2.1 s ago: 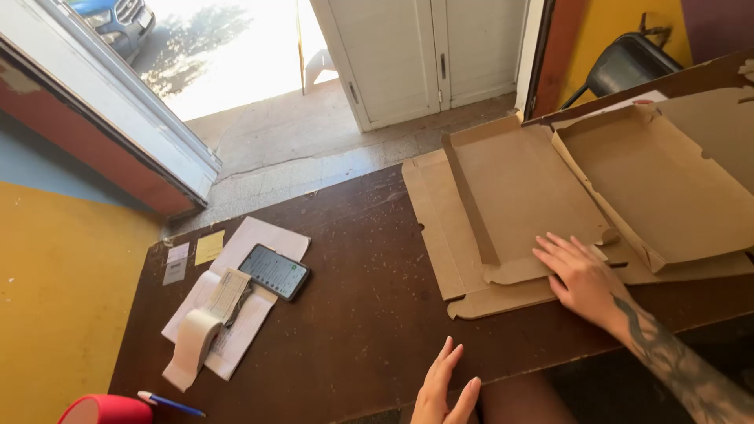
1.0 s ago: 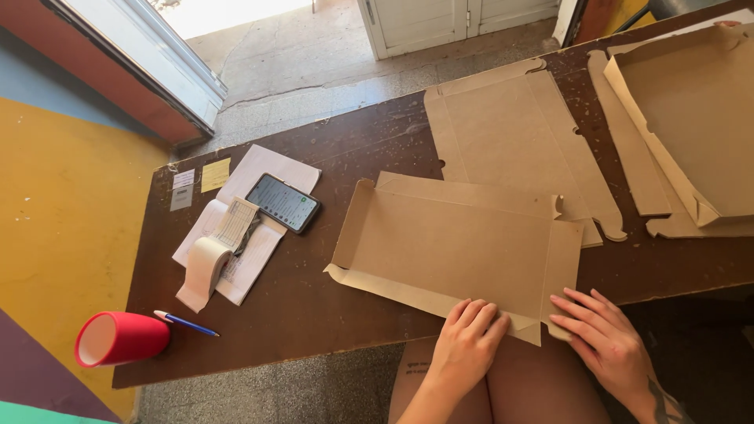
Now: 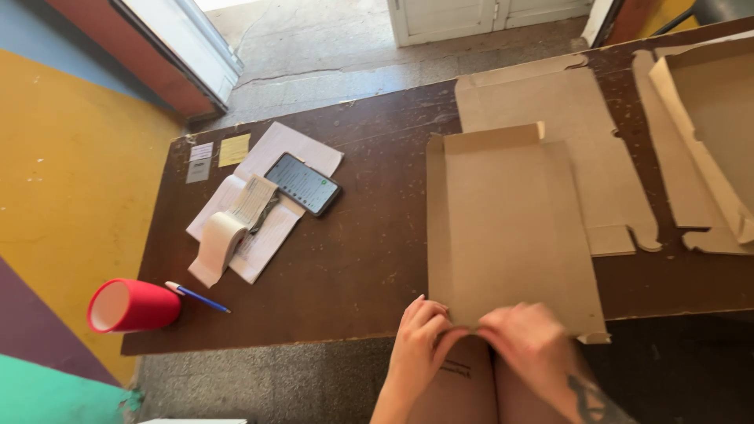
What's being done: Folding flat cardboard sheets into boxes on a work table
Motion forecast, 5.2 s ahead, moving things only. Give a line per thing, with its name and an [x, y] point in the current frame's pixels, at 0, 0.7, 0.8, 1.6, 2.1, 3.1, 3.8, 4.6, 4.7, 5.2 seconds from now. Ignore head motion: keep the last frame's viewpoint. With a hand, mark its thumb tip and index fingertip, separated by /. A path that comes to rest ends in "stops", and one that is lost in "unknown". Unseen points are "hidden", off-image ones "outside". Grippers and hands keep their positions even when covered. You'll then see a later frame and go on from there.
brown cardboard box tray: [509, 233] [520, 230] [520, 232] [498, 229] [495, 227] [500, 264] [493, 246] [498, 245] [499, 247] [491, 254]
left hand: [466, 329]/[448, 335] [475, 322]/[461, 309] [476, 324]/[465, 314] [418, 340]/[440, 333] [471, 337]/[481, 331] [391, 333]/[396, 340] [416, 298]/[408, 259] [442, 332]/[395, 284] [451, 330]/[402, 280] [510, 308]/[526, 305]
right hand: [481, 329]/[483, 324] [558, 334]/[557, 316] [559, 336]/[557, 331] [568, 337]/[570, 334] [558, 320]/[567, 326] [574, 312]/[551, 304] [555, 289]/[556, 257] [549, 333]/[577, 283] [580, 335]/[584, 308] [626, 302]/[631, 299]

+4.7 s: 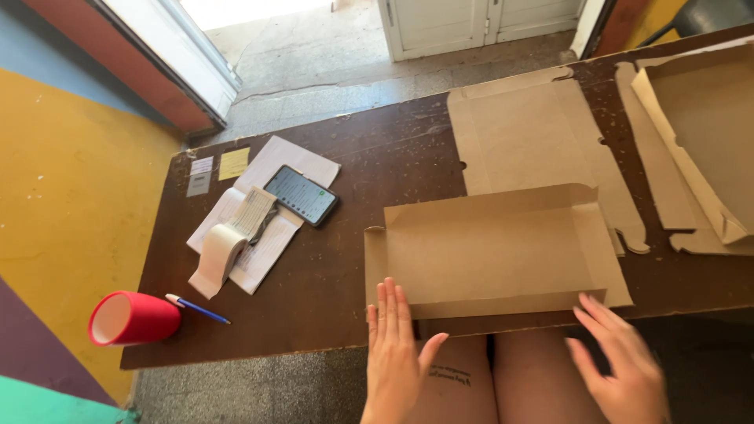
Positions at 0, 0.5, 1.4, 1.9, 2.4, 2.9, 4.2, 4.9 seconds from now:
brown cardboard box tray: [492, 253] [486, 261] [447, 250] [441, 247] [434, 234] [461, 245] [474, 236] [497, 238]
left hand: [448, 336]/[398, 288] [504, 313]/[520, 310] [386, 321]/[425, 283] [457, 357]/[428, 368] [439, 324]/[419, 332] [503, 350]/[493, 337] [519, 301]/[541, 301] [419, 315]/[434, 309]
right hand: [573, 338]/[576, 311] [618, 305]/[623, 302] [566, 347]/[564, 334] [522, 316]/[518, 313] [499, 299]/[512, 290] [524, 353]/[514, 332] [556, 310]/[556, 310] [617, 273]/[611, 275]

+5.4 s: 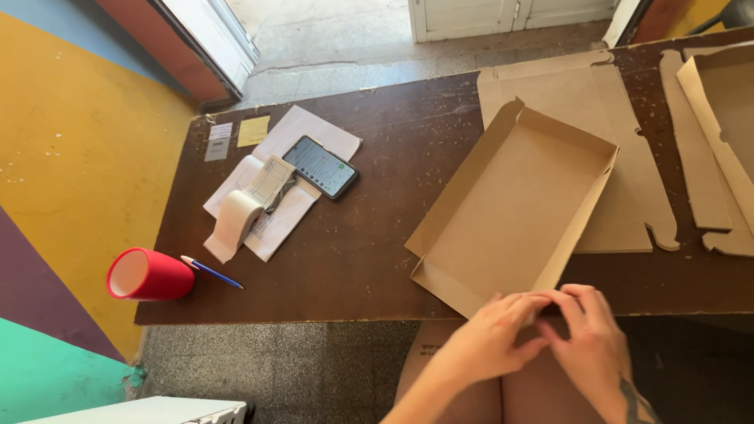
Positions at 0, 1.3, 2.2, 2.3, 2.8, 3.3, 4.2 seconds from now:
brown cardboard box tray: [518, 212] [513, 205] [507, 203] [507, 205] [497, 214] [481, 219] [488, 228]
left hand: [539, 344]/[549, 302] [531, 296]/[521, 302] [512, 297]/[523, 284] [480, 305]/[492, 307] [487, 325]/[488, 320] [520, 327]/[528, 316] [543, 297]/[547, 294]
right hand: [546, 319]/[547, 293] [566, 312]/[563, 308] [558, 300]/[561, 298] [571, 296]/[571, 295] [591, 285]/[595, 271] [534, 327]/[531, 315] [578, 312]/[584, 310]

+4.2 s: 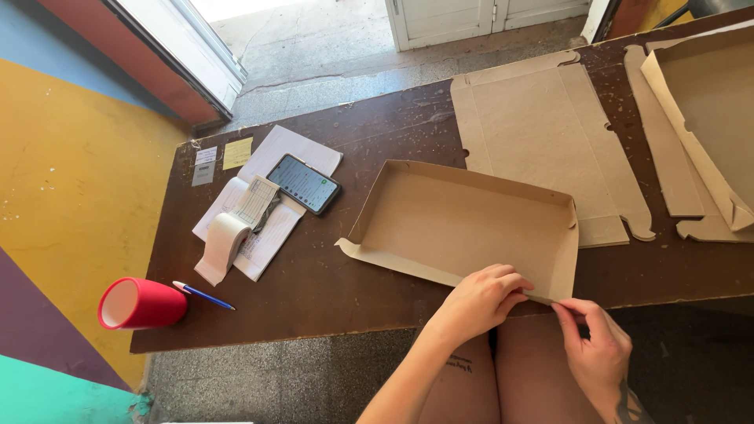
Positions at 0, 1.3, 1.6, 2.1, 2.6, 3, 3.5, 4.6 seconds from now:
brown cardboard box tray: [467, 230] [476, 198] [466, 220] [466, 222] [464, 220] [465, 217] [466, 222] [432, 224]
left hand: [523, 293]/[527, 290] [436, 285]/[446, 288] [494, 319]/[500, 294] [492, 305]/[478, 316] [481, 308]/[493, 306] [489, 312]/[498, 309] [469, 332]/[492, 311] [519, 359]/[458, 255]
right hand: [559, 306]/[565, 303] [552, 273]/[559, 226] [538, 321]/[516, 283] [528, 323]/[530, 320] [513, 315]/[518, 317] [519, 311]/[521, 311] [660, 293]/[661, 279] unknown

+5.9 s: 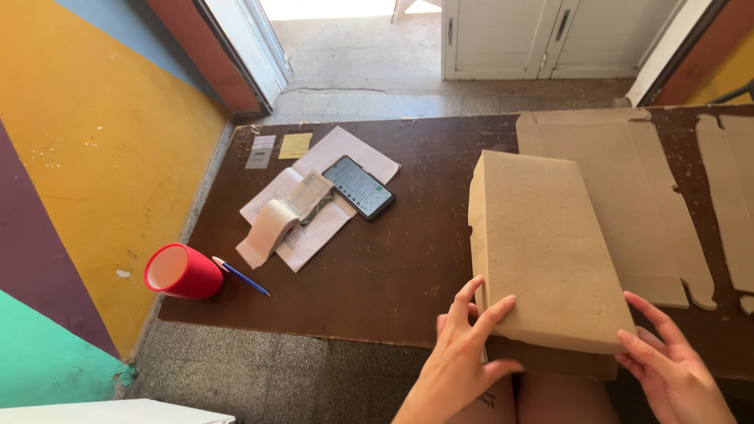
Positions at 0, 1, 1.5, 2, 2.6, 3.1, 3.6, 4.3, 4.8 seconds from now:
brown cardboard box tray: [548, 357] [496, 257] [505, 247] [506, 243] [516, 243] [531, 245] [586, 245] [584, 226] [568, 216]
brown cardboard box lid with notch: [547, 250] [560, 259] [563, 256] [564, 253] [574, 255] [585, 252] [627, 254] [617, 254] [601, 243]
left hand: [517, 367]/[509, 300] [535, 352]/[485, 307] [499, 345]/[497, 325] [505, 342]/[487, 316] [514, 343]/[507, 316] [559, 365]/[539, 324] [587, 351]/[597, 332] [596, 376]/[599, 342] [572, 345]/[559, 348]
right hand: [627, 335]/[625, 292] [620, 348]/[612, 335] [607, 344]/[619, 309] [599, 346]/[616, 309] [602, 355]/[620, 313] [618, 349]/[628, 309] [607, 360]/[661, 319] [587, 378]/[639, 315] [583, 359]/[615, 311]

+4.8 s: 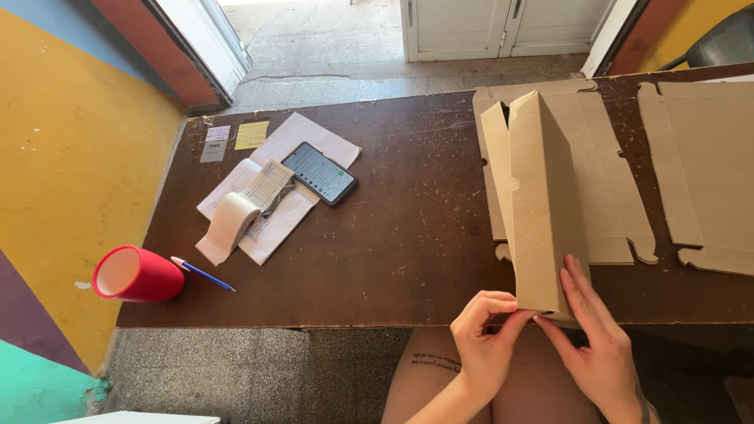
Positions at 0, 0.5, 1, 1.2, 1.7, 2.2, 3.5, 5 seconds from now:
brown cardboard box tray: [500, 177] [498, 175] [492, 193] [477, 208] [477, 208] [477, 208] [477, 208] [427, 274]
brown cardboard box lid with notch: [544, 206] [544, 203] [537, 205] [539, 206] [533, 207] [527, 211] [506, 217] [524, 294]
left hand: [528, 308]/[516, 312] [514, 304]/[508, 302] [533, 310]/[522, 314] [530, 307]/[522, 310] [528, 306]/[519, 312] [528, 312]/[517, 311] [457, 306]/[456, 297] [479, 337]/[441, 273]
right hand: [540, 321]/[565, 272] [530, 319]/[561, 264] [525, 318]/[563, 262] [524, 318]/[560, 262] [529, 318]/[560, 261] [541, 318]/[557, 264] [488, 308]/[479, 285] [544, 352]/[564, 314]

